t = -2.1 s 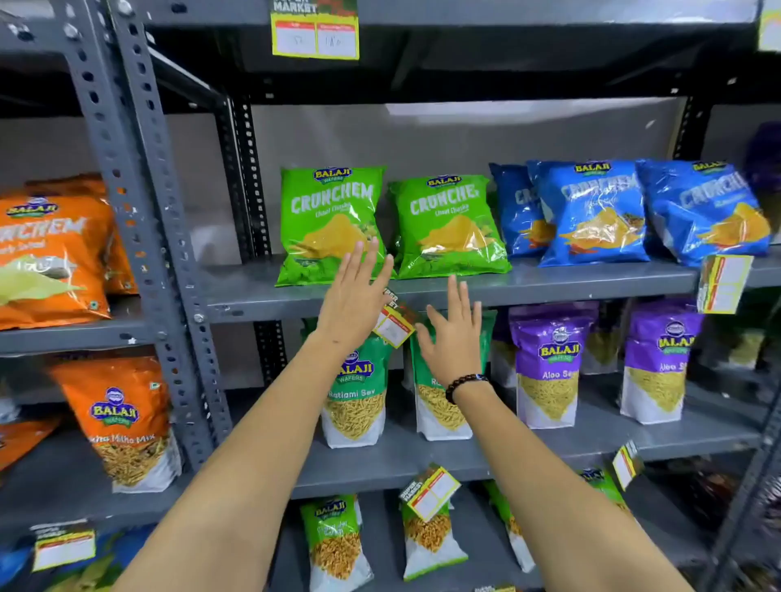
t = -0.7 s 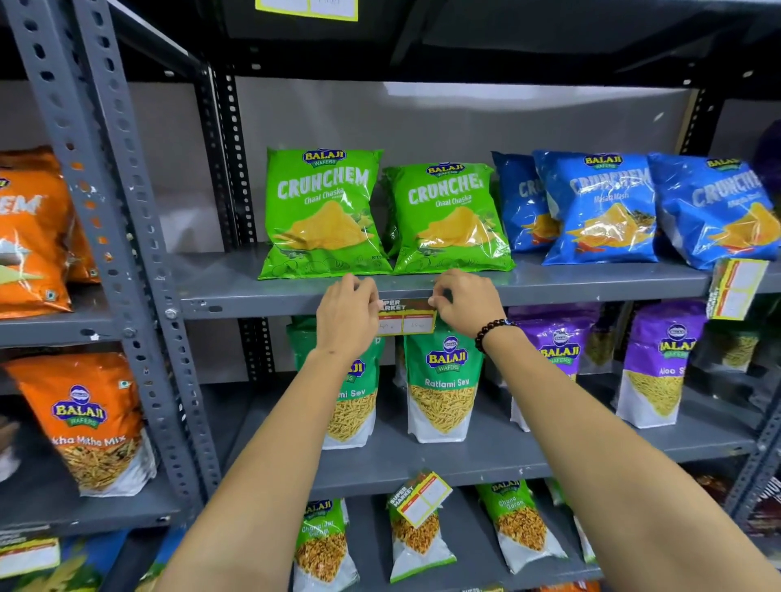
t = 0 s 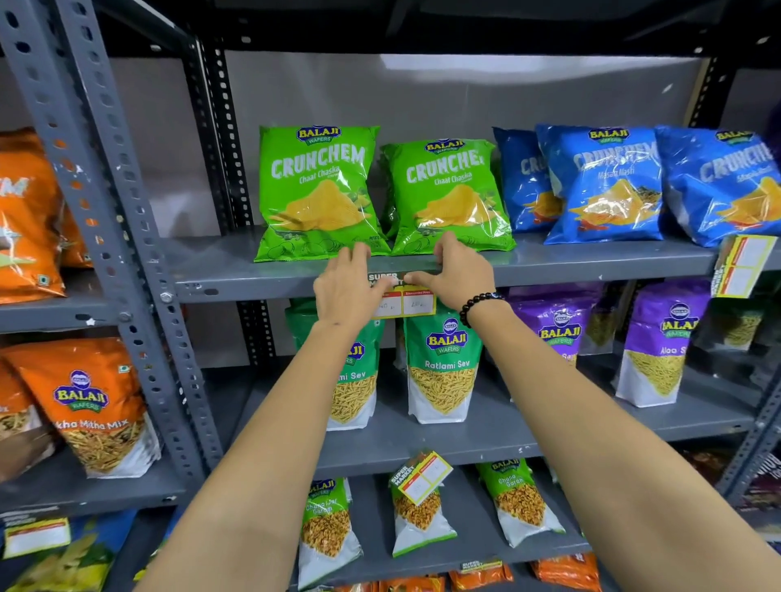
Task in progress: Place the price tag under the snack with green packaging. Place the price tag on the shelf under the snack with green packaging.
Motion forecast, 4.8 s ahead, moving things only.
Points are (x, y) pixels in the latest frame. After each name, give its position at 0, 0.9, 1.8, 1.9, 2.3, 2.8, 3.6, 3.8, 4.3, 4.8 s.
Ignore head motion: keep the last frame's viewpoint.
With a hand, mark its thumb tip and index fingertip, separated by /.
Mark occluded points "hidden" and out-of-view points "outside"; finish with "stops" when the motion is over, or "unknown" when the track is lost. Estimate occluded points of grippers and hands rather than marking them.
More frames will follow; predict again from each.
yellow and red price tag: (421, 477) (421, 477) (414, 479) (413, 484) (407, 486) (404, 473) stops
left hand: (396, 273)/(366, 254) (386, 424)/(372, 397) (392, 484)/(391, 491) (388, 483)/(386, 491) (377, 478)/(376, 481) (379, 465)/(374, 467) (394, 465)/(376, 450) (395, 461)/(376, 448) (395, 463)/(378, 449) (509, 461)/(499, 433)
right hand: (404, 274)/(439, 257) (452, 405)/(443, 383) (430, 452)/(427, 455) (433, 456)/(429, 459) (434, 471)/(431, 474) (431, 461)/(428, 462) (405, 462)/(432, 446) (407, 459)/(432, 443) (417, 458)/(433, 442) (589, 461)/(581, 430)

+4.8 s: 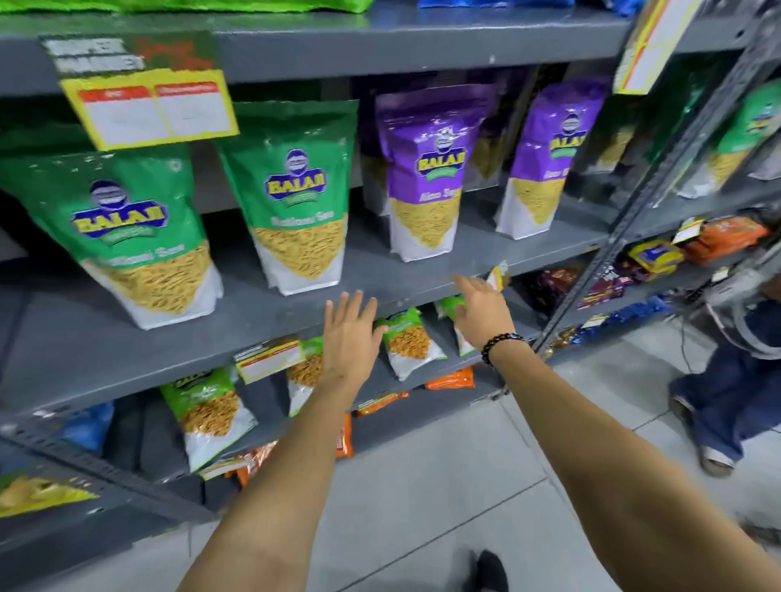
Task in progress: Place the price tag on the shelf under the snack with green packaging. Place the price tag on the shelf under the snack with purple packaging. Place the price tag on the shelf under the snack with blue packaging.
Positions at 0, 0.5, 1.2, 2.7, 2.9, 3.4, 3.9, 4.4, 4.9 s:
yellow and red price tag: (497, 277) (505, 276) (500, 285) (517, 277) (517, 277) (522, 277) (528, 276) (614, 262) (614, 262)
left hand: (382, 321)/(371, 293) (505, 267)/(499, 246) (496, 259)/(492, 261) (490, 268)/(478, 272) (489, 271)/(477, 271) (499, 273)/(482, 265) (496, 277)/(482, 260) (561, 197)/(534, 174) (624, 85)/(591, 87)
right hand: (463, 305)/(457, 275) (531, 289)/(525, 282) (514, 283)/(515, 287) (525, 264)/(527, 265) (526, 264)/(528, 265) (513, 267)/(523, 252) (519, 263)/(522, 241) (606, 181)/(606, 146) (694, 11)/outside

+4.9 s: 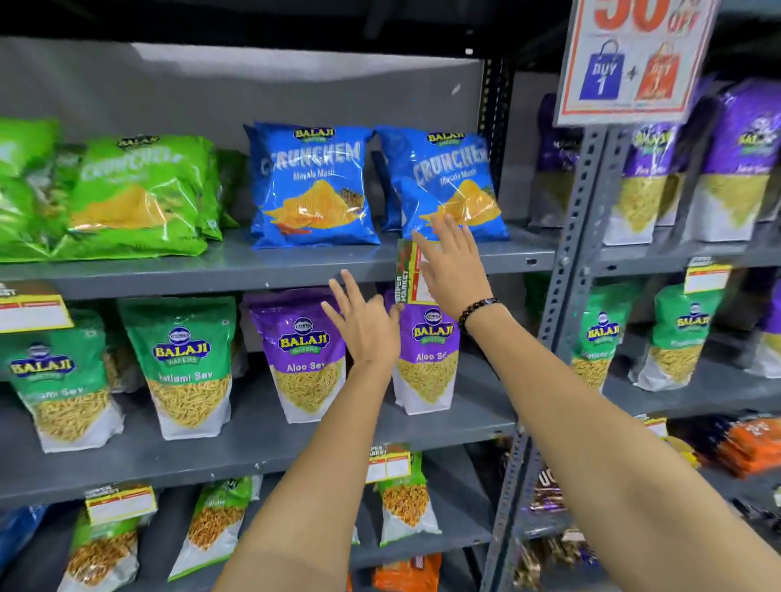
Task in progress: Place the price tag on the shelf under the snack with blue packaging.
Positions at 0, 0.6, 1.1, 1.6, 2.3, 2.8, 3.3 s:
yellow and red price tag: (415, 272) (416, 283) (419, 285) (398, 304) (396, 289) stops
left hand: (396, 301)/(380, 300) (400, 298)/(391, 302) (393, 298)/(386, 299) (364, 282)/(361, 289) (364, 261)/(359, 265) (363, 261)/(354, 260) (384, 266)/(353, 255)
right hand: (427, 257)/(417, 229) (406, 242)/(408, 240) (420, 246)/(422, 248) (422, 278)/(425, 281) (423, 257)/(428, 266) (423, 257)/(428, 266) (399, 259)/(432, 243)

